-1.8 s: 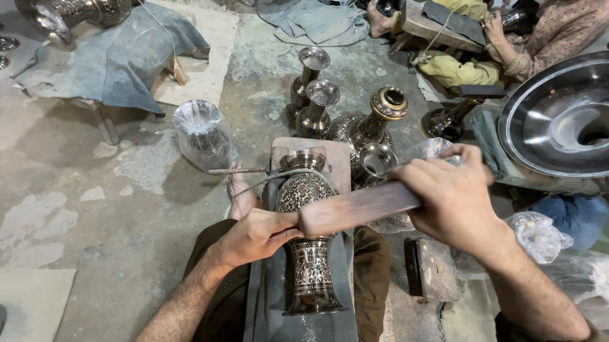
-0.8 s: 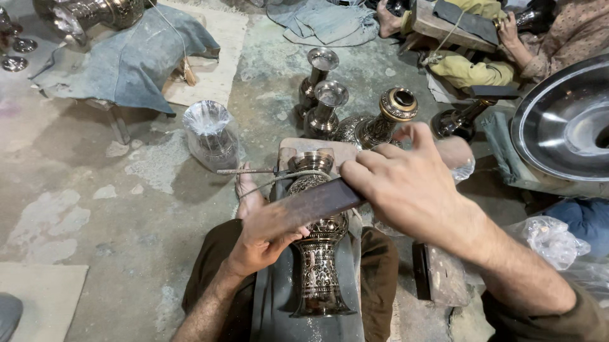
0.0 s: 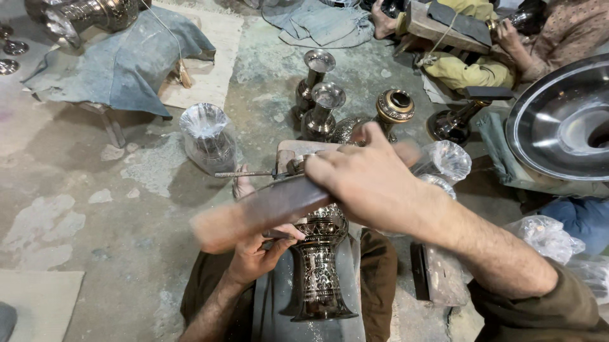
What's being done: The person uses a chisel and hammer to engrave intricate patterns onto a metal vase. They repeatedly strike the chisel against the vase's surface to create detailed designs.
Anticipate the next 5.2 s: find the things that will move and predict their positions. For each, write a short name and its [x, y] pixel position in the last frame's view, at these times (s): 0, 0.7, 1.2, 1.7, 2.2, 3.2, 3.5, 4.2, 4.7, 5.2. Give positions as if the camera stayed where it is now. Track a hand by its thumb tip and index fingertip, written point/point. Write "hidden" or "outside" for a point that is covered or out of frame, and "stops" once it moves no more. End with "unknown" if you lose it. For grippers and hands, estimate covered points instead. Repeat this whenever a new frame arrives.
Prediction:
wooden mallet stick: [314, 190] [305, 199] [274, 208] [351, 306] [331, 302] [366, 257] [345, 245] [397, 245] [394, 243] [410, 239]
small metal chisel: hidden hidden hidden [250, 261] [237, 282] [333, 218] [336, 222] stops
left hand: [294, 241]/[293, 227] [288, 242]/[293, 236] [286, 243]/[288, 235] [264, 270]/[250, 250] [252, 297]/[238, 270] [322, 234]/[327, 217] [321, 234]/[338, 216] [320, 239]/[332, 222] stops
right hand: [330, 193]/[328, 177] [314, 193]/[310, 183] [290, 200]/[276, 187] [357, 321]/[353, 296] [325, 328]/[323, 303] [343, 276]/[354, 254] [336, 260]/[347, 243] [373, 251]/[385, 241] [374, 250]/[385, 243] [380, 244]/[389, 243]

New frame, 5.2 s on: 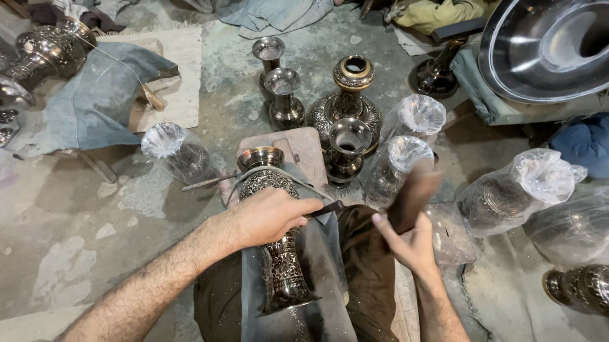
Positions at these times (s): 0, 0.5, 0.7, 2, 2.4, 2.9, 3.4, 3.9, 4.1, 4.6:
wooden mallet stick: [407, 206] [390, 211] [387, 211] [412, 196] [411, 189] [405, 193] [408, 179] [396, 181] [394, 185] [383, 171]
small metal chisel: [321, 210] [316, 212] [314, 210] [318, 212] [315, 211] [312, 213] [309, 211] [304, 212] [305, 213] [297, 213]
left hand: [305, 224]/[318, 207] [302, 227]/[316, 209] [301, 225]/[313, 207] [304, 226]/[318, 208] [304, 226]/[318, 207] [303, 228]/[315, 205] [301, 226]/[308, 204] [299, 226]/[306, 203] [296, 227]/[304, 205] [294, 226]/[296, 204]
right hand: [378, 218]/[387, 214] [386, 222]/[391, 204] [383, 221]/[391, 204] [393, 207]/[403, 188] [406, 207]/[411, 178] [407, 203]/[396, 178] [403, 194]/[398, 167] [407, 190]/[389, 164] [410, 186]/[390, 164] [395, 185]/[377, 156]

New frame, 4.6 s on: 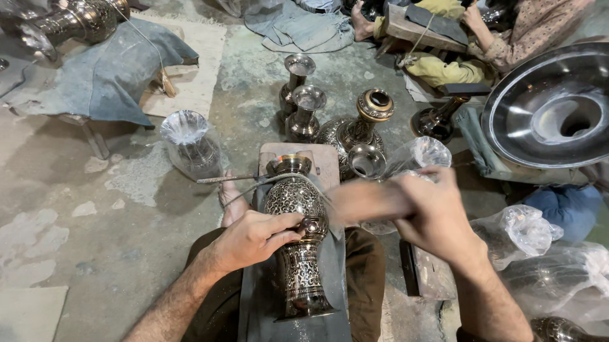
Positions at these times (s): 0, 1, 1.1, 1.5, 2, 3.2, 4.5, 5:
wooden mallet stick: [392, 199] [379, 195] [381, 203] [369, 199] [337, 194] [290, 201] [367, 250] [338, 288]
left hand: [296, 237]/[301, 216] [294, 235]/[298, 218] [292, 237]/[297, 219] [284, 239]/[294, 225] [289, 237]/[292, 228] [285, 239]/[287, 234] [235, 249]/[225, 234] [257, 297]/[241, 274]
right hand: [400, 214]/[390, 184] [388, 202]/[379, 178] [387, 196]/[375, 179] [379, 200]/[361, 178] [351, 206]/[333, 178] [303, 191]/[296, 184] [374, 264]/[364, 248] [328, 323]/[327, 284]

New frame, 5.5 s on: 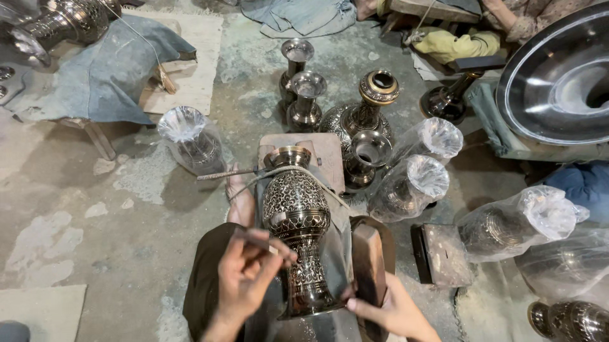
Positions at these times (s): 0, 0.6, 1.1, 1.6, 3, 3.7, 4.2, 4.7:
wooden mallet stick: [369, 283] [372, 223] [423, 204] [413, 201] [431, 187] [405, 190] [423, 178] [386, 186]
left hand: [273, 255]/[269, 235] [315, 227]/[324, 200] [314, 227]/[322, 203] [314, 227]/[321, 204] [307, 225]/[316, 203] [306, 225]/[314, 203] [306, 225]/[310, 203] [306, 225]/[310, 208]
right hand: [349, 303]/[351, 280] [373, 246]/[378, 226] [408, 225]/[419, 198] [405, 215]/[412, 198] [417, 204]/[413, 177] [414, 196]/[405, 169] [405, 197]/[400, 167] [396, 188]/[389, 164]

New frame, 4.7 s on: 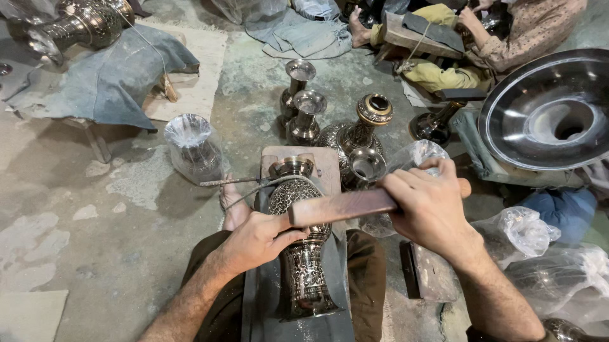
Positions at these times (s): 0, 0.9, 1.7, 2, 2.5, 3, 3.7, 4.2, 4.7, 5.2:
wooden mallet stick: [381, 201] [391, 196] [384, 191] [389, 191] [370, 222] [331, 145] [339, 152] [329, 143] [343, 142] [335, 136]
small metal chisel: hidden [302, 230] [300, 226] [293, 226] [282, 212] [272, 216] [278, 217] stops
left hand: [302, 236]/[306, 219] [302, 237]/[306, 222] [298, 240]/[304, 223] [293, 235]/[297, 226] [296, 225]/[288, 213] [288, 229]/[278, 216] [288, 231]/[279, 212] [288, 232]/[282, 209] stops
right hand: [390, 204]/[384, 180] [398, 201]/[392, 182] [388, 190]/[383, 173] [395, 201]/[389, 177] [373, 236]/[377, 219] [343, 164]/[333, 141] [351, 157]/[323, 138] [341, 153]/[333, 138] [348, 143]/[333, 136] [351, 145]/[340, 136]

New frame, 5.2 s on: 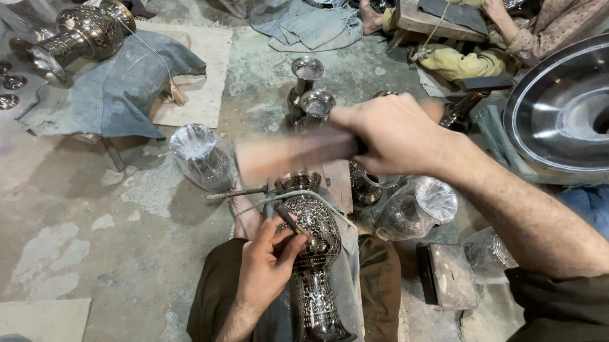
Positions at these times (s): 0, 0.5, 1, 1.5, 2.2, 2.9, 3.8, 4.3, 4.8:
wooden mallet stick: [344, 141] [343, 147] [352, 156] [352, 156] [338, 161] [334, 165] [357, 172] [391, 177] [319, 182]
small metal chisel: [290, 220] [293, 219] [283, 228] [284, 229] [286, 232] [284, 233] [293, 232] [290, 237] [272, 252]
left hand: [301, 238]/[295, 214] [302, 236]/[298, 213] [300, 240]/[289, 226] [298, 240]/[288, 227] [299, 245]/[287, 233] [298, 243]/[289, 234] [303, 245]/[297, 227] [299, 248]/[294, 231] [291, 253]/[279, 246]
right hand: [362, 149]/[350, 141] [352, 159]/[350, 141] [361, 173]/[358, 152] [366, 163]/[341, 148] [351, 173]/[344, 153] [356, 174]/[338, 159] [368, 184]/[367, 166] [391, 181]/[379, 169] [306, 188]/[305, 173]

